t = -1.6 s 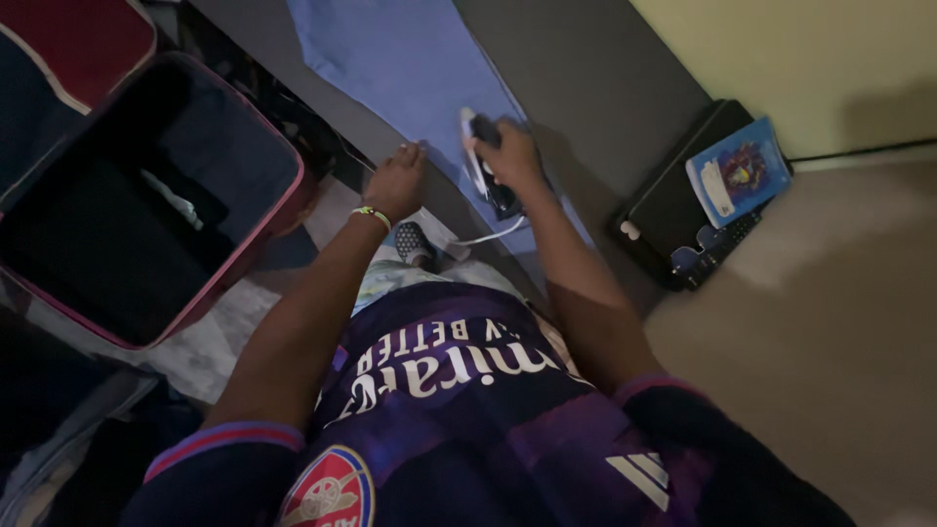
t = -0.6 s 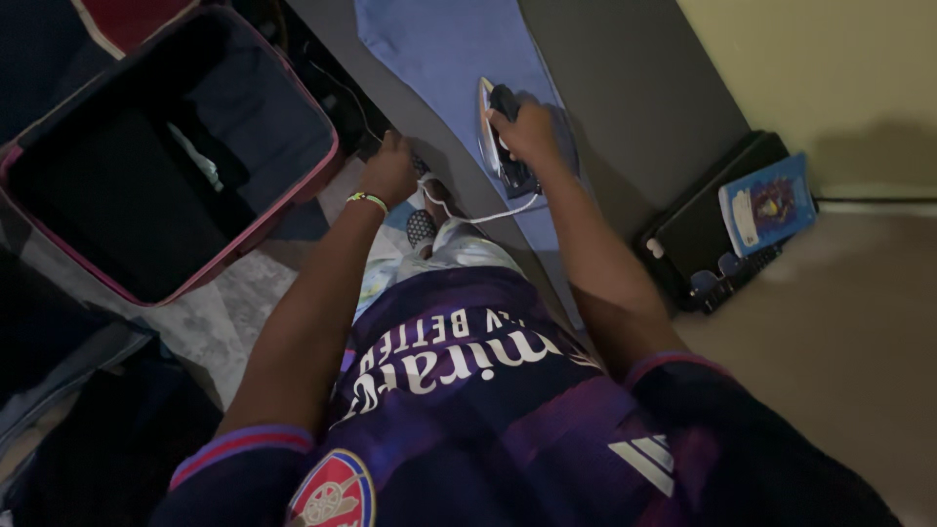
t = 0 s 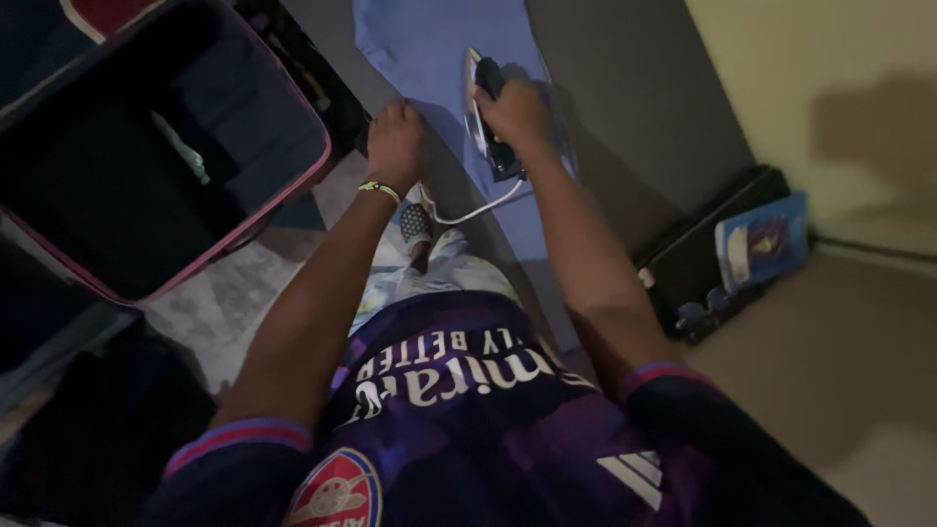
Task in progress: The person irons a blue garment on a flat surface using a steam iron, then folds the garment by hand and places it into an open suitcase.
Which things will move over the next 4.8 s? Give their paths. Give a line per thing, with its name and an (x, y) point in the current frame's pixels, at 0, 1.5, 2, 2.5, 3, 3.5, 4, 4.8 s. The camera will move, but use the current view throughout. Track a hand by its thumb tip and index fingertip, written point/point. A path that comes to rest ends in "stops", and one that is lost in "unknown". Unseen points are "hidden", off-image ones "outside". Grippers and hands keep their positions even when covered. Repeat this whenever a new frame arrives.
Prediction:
black and silver electric iron: (490, 116) (478, 124) (464, 153) (466, 151) (472, 143) (466, 47) outside outside
left hand: (418, 144)/(411, 113) (439, 176)/(439, 139) (435, 177)/(435, 145) (430, 175)/(435, 142) (430, 177)/(439, 137) (438, 82)/(427, 26) (419, 49)/outside (424, 51)/outside
right hand: (474, 89)/(499, 103) (461, 98)/(491, 85) (461, 145)/(478, 118) (464, 147)/(476, 123) (450, 124)/(480, 116) (448, 14)/(479, 20) outside outside

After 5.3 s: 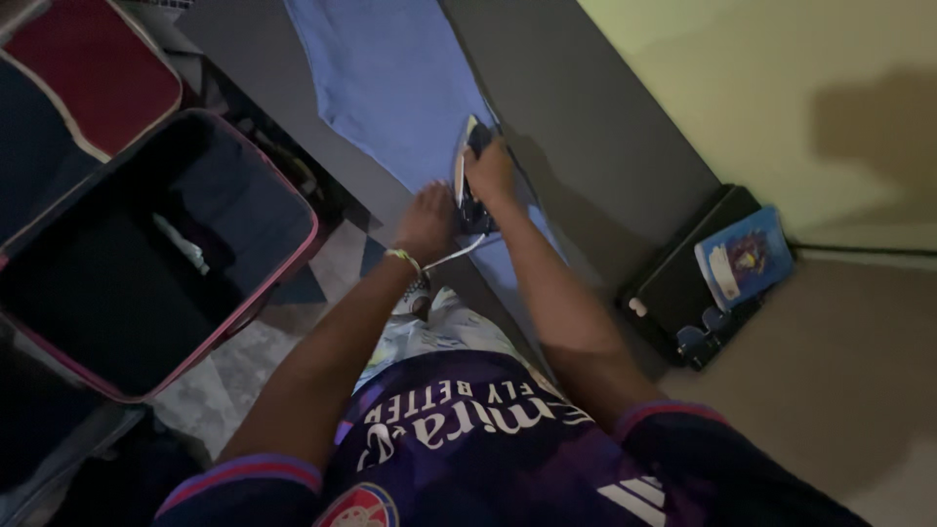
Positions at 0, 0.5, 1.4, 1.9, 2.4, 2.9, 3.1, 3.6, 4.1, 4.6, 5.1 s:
black and silver electric iron: (473, 174) (528, 276) (544, 347) (536, 336) (519, 333) (511, 293) (520, 269) (515, 244) (499, 219) (445, 186) (404, 129)
left hand: (451, 223)/(442, 184) (473, 322)/(495, 290) (493, 376)/(511, 349) (483, 388)/(508, 359) (453, 347)/(476, 315) (456, 293)/(478, 263) (450, 278)/(477, 246) (437, 245)/(463, 214) (431, 221)/(449, 190) (393, 187)/(400, 149) (373, 167)/(361, 125)
right hand: (464, 146)/(491, 138) (522, 263)/(542, 248) (531, 332)/(552, 316) (534, 314)/(549, 321) (511, 311)/(531, 314) (514, 270)/(525, 280) (522, 244)/(532, 255) (522, 218)/(528, 230) (501, 192)/(512, 199) (437, 162)/(455, 169) (386, 109)/(411, 84)

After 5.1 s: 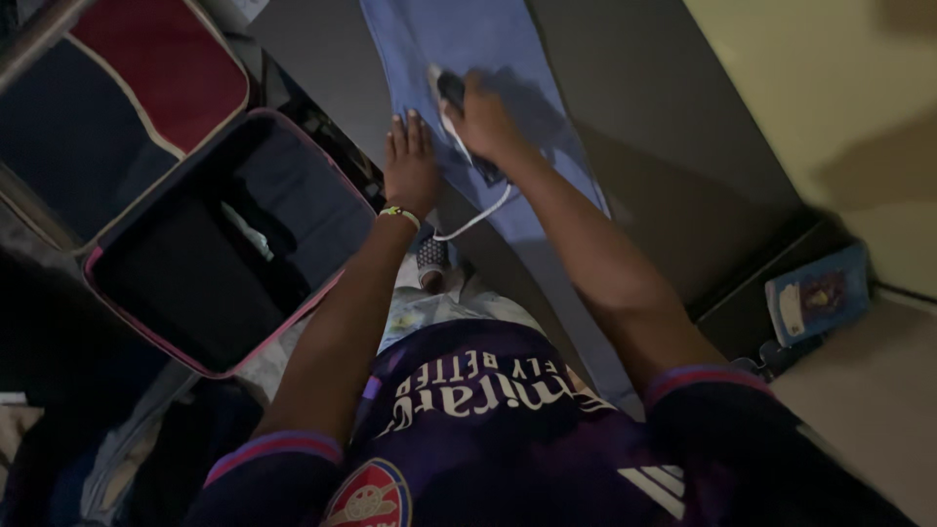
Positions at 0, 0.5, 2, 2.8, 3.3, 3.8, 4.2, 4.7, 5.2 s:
black and silver electric iron: (464, 124) (502, 161) (561, 266) (598, 317) (582, 343) (573, 313) (584, 279) (538, 201) (479, 130)
left hand: (432, 164)/(420, 121) (437, 165)/(431, 124) (502, 263)/(524, 224) (543, 345)/(565, 315) (539, 348)/(559, 319) (503, 313)/(526, 284) (507, 296)/(528, 262) (472, 235)/(481, 205) (443, 171)/(444, 132)
right hand: (446, 104)/(472, 75) (495, 145)/(518, 132) (551, 256)/(571, 238) (598, 296)/(616, 301) (595, 314)/(597, 328) (559, 296)/(579, 293) (577, 255)/(596, 253) (527, 183)/(544, 174) (469, 104)/(486, 100)

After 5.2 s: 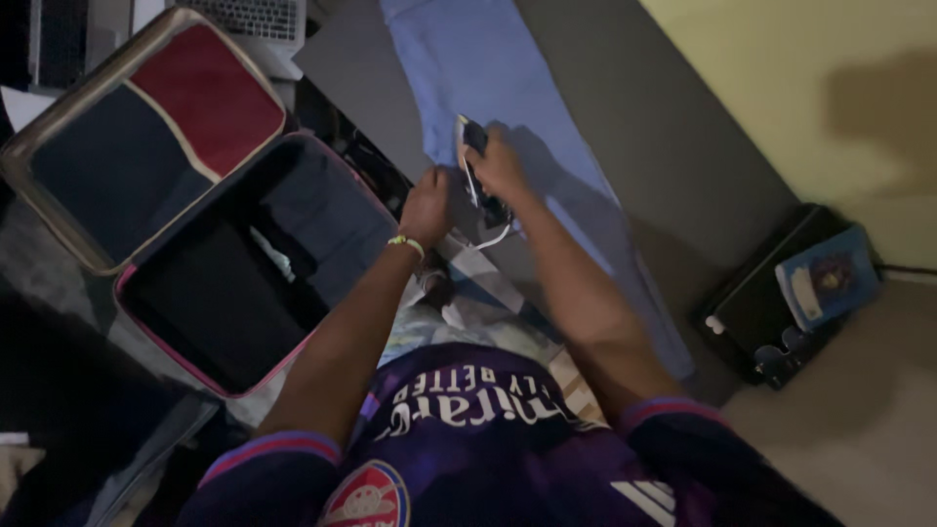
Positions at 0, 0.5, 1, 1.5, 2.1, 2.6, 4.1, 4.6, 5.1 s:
black and silver electric iron: (479, 170) (452, 101) (426, 63) (459, 31) (481, 9) (435, 15) (578, 187) (609, 259) (626, 308)
left hand: (444, 210)/(444, 172) (423, 178)/(423, 140) (426, 134)/(414, 84) (420, 104)/(399, 31) (415, 99)/(395, 34) (403, 85)/(389, 20) (502, 185)/(508, 147) (549, 259)/(568, 238) (563, 327)/(583, 302)
right hand: (469, 146)/(485, 142) (435, 73)/(454, 58) (413, 41)/(437, 27) (447, 3)/outside outside outside (579, 169)/(601, 165) (608, 240)/(628, 228) (626, 289)/(650, 287)

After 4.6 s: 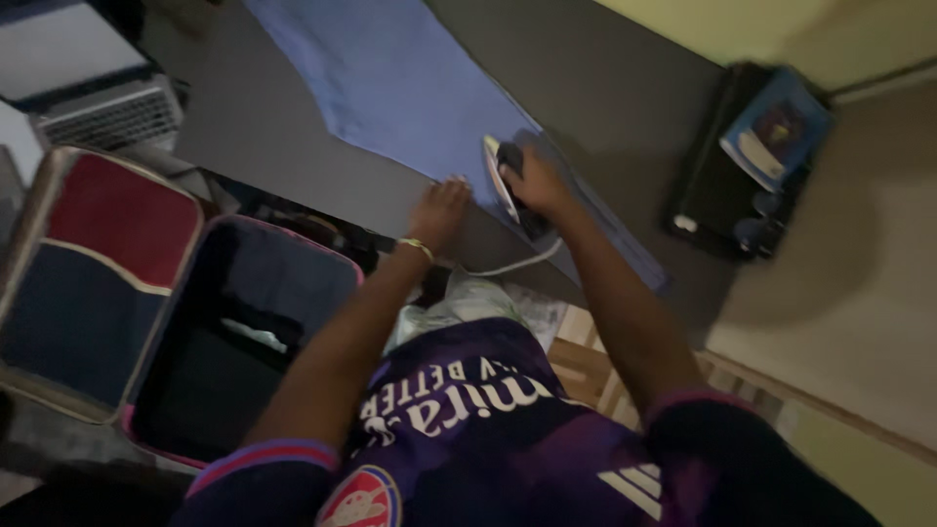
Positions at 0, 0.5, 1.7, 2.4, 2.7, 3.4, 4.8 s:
black and silver electric iron: (512, 186) (554, 229) (546, 301) (475, 246) (446, 210) (386, 171) (557, 248)
left hand: (461, 208)/(471, 182) (498, 268)/(507, 238) (489, 335)/(495, 297) (429, 291)/(425, 250) (402, 250)/(394, 218) (393, 234)/(360, 188) (513, 303)/(519, 271)
right hand: (502, 167)/(520, 149) (544, 210)/(570, 200) (531, 287)/(550, 268) (455, 235)/(473, 216) (426, 197)/(443, 183) (371, 156)/(385, 137) (551, 228)/(574, 220)

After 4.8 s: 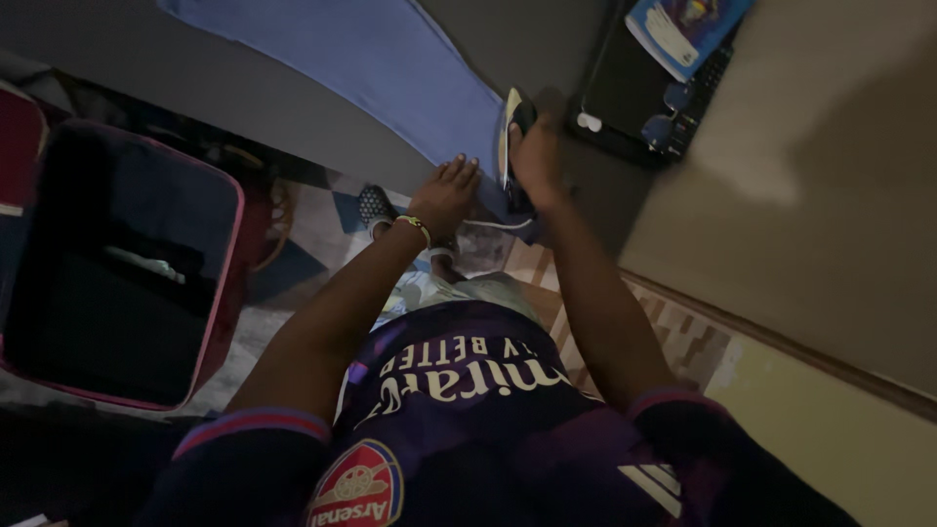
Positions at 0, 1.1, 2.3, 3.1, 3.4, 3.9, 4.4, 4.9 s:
black and silver electric iron: (517, 151) (517, 190) (356, 78) outside outside outside (225, 4) outside
left hand: (465, 208)/(475, 172) (448, 217)/(460, 173) (314, 149)/(318, 108) outside outside (230, 7)/outside (202, 15)/outside (67, 25)/outside
right hand: (513, 125)/(538, 120) (519, 160)/(543, 164) (333, 51)/(358, 38) outside outside outside outside (58, 4)/outside

